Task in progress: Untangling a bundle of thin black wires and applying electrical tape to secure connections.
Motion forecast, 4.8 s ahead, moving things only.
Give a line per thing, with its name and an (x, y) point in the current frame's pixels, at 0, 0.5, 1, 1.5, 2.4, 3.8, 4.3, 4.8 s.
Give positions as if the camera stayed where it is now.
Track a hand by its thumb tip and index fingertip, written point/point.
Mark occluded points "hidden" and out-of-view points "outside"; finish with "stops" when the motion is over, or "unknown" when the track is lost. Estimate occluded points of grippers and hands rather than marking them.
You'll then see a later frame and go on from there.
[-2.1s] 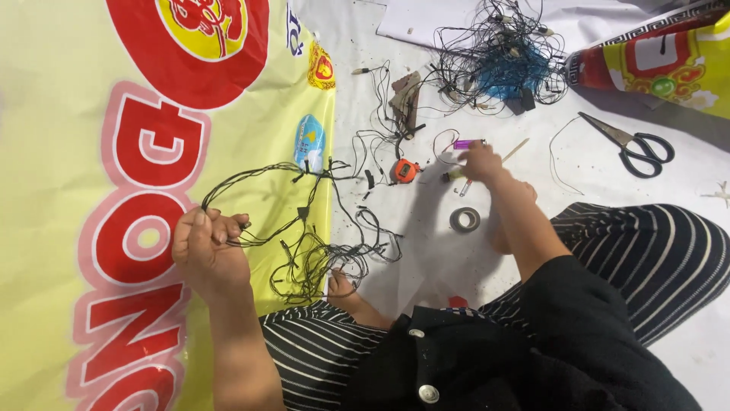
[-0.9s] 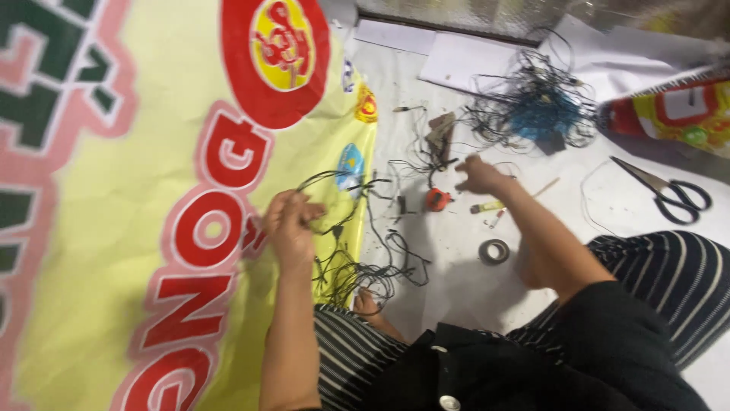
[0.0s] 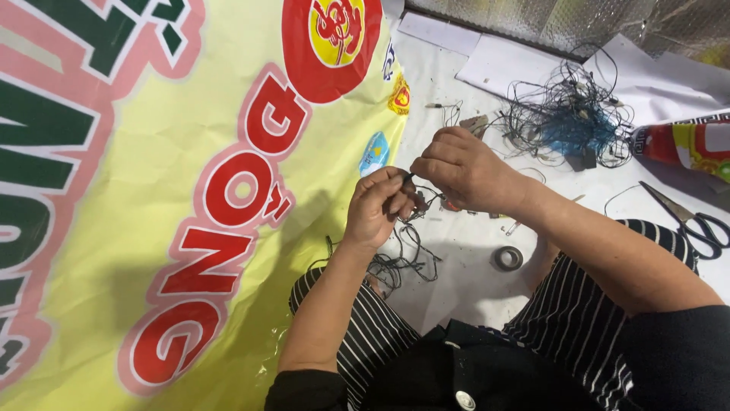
bundle of thin black wires: (405, 211) (383, 205) (373, 201) (366, 197) (355, 200) (391, 232) (398, 251) (400, 243)
roll of black electrical tape: (506, 259) (506, 259) (506, 259) (509, 258) (513, 254) (416, 165) (410, 197) (424, 202)
left hand: (394, 177)/(407, 188) (345, 174)/(345, 171) (309, 170)/(315, 174) (296, 171)/(304, 174) (268, 183)/(278, 183) (383, 167)/(394, 156) (416, 192)/(422, 193) (422, 190)/(425, 176)
right hand: (422, 171)/(415, 171) (467, 141)/(464, 117) outside/(531, 408) (461, 234)/(444, 224) (512, 240)/(512, 223) (416, 200)/(435, 110) (413, 220)/(423, 186) (436, 251)/(423, 168)

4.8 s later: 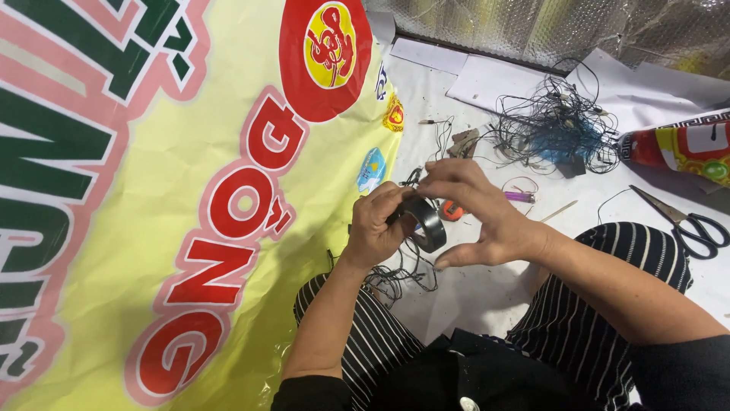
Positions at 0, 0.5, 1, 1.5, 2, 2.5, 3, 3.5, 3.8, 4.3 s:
bundle of thin black wires: (401, 260) (401, 266) (403, 254) (406, 258) (408, 255) (408, 258) (410, 262) (407, 256) (408, 270) (411, 274)
left hand: (420, 210)/(422, 196) (430, 229)/(428, 209) (424, 203)/(415, 192) (423, 220)/(419, 204) (424, 201)/(421, 193) (422, 213)/(422, 197) (436, 228)/(429, 204) (429, 211)/(418, 194) (432, 248)/(427, 219) (435, 250)/(432, 232)
right hand: (435, 267)/(420, 191) (431, 254)/(431, 219) (434, 242)/(436, 188) (444, 224)/(445, 174) (433, 243)/(437, 210) (444, 247)/(437, 208) (447, 246)/(450, 228) (439, 227)/(438, 202) (449, 220)/(441, 207) (445, 212)/(435, 194)

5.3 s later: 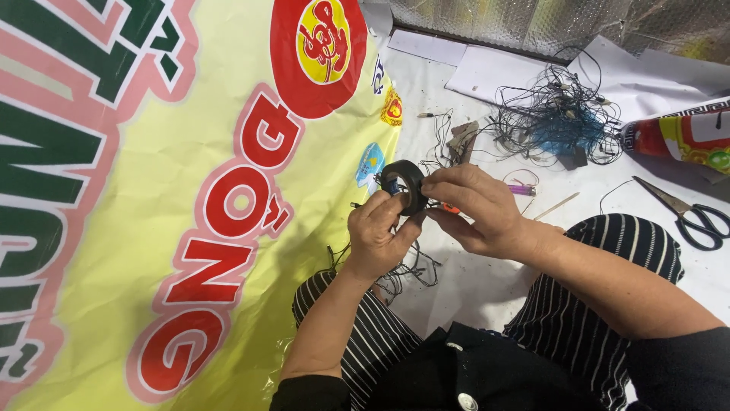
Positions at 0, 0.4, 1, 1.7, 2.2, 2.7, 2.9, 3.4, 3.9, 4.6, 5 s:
left hand: (425, 209)/(414, 202) (425, 203)/(417, 197) (423, 200)/(415, 193) (423, 197)/(415, 191) (423, 200)/(416, 195) (423, 196)/(416, 193) stops
right hand: (430, 207)/(427, 189) (428, 199)/(423, 179) (428, 199)/(426, 178) (421, 194)/(421, 172) (431, 183)/(429, 159) (431, 174)/(432, 174) (425, 186)/(427, 174) (424, 189)/(423, 178) (432, 181)/(426, 160) (428, 187)/(425, 176) (430, 186)/(430, 169)

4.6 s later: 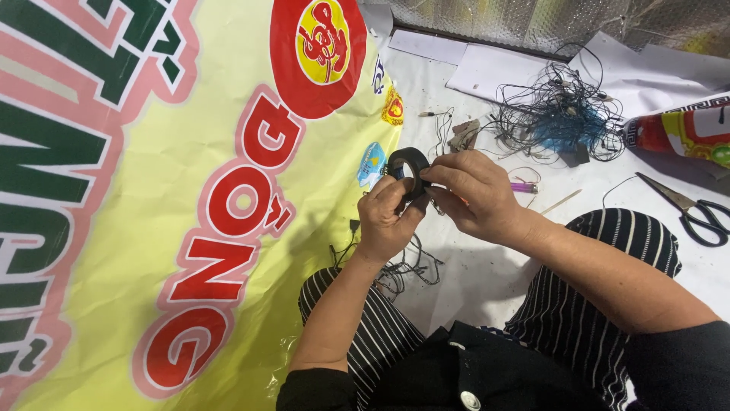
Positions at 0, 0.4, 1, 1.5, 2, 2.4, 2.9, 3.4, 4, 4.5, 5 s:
right hand: (428, 184)/(425, 173) (430, 183)/(430, 166) (426, 183)/(420, 164) (428, 182)/(427, 159) (430, 181)/(426, 162) (430, 177)/(425, 161) (433, 164)/(431, 158) (441, 170)/(448, 174) (444, 182)/(449, 182) (444, 190)/(447, 189) (455, 174)/(452, 167)

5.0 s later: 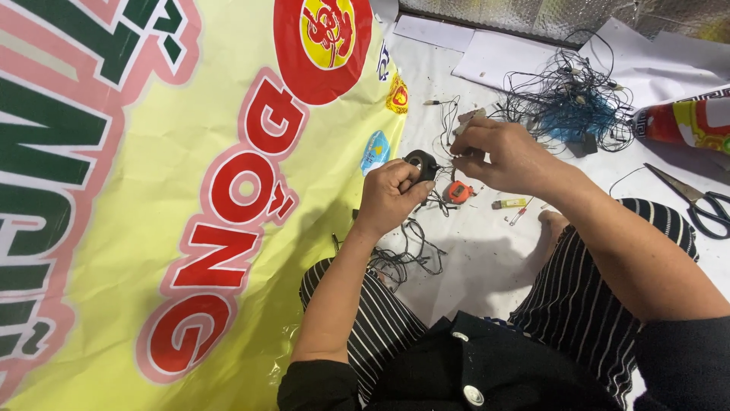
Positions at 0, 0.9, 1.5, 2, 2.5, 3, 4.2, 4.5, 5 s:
bundle of thin black wires: (406, 234) (407, 234) (406, 232) (410, 234) (411, 239) (410, 240) (411, 239) (409, 241) (413, 249)
right hand: (459, 165)/(457, 158) (444, 159)/(443, 156) (450, 156)/(449, 158) (459, 156)/(454, 157) (454, 162)/(445, 154) (445, 173)/(434, 161) (441, 181)/(445, 178) (441, 176)/(446, 179) (444, 173)/(446, 178)

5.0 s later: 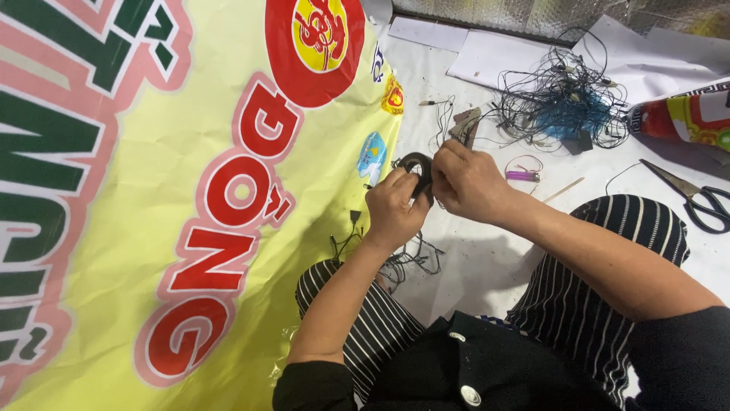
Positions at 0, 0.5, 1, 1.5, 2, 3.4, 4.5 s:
bundle of thin black wires: (408, 249) (408, 240) (411, 228) (414, 223) (411, 212) (415, 203) (411, 196)
roll of black electrical tape: (414, 175) (419, 165) (438, 179) (511, 147) (537, 205) (529, 191) (529, 191)
short strip of black tape: hidden (460, 138) (434, 128) (519, 94) hidden (421, 89) (414, 121)
left hand: (427, 188)/(419, 195) (430, 175)/(423, 182) (433, 196)/(431, 196) (386, 183)/(404, 173) (385, 183)/(384, 156) (404, 181)/(416, 184) (393, 165)/(402, 169)
right hand: (438, 172)/(440, 177) (464, 129)/(461, 138) (453, 185)/(434, 127) (520, 155)/(529, 96) (531, 187)/(560, 152) (438, 152)/(423, 81) (440, 154)/(408, 115)

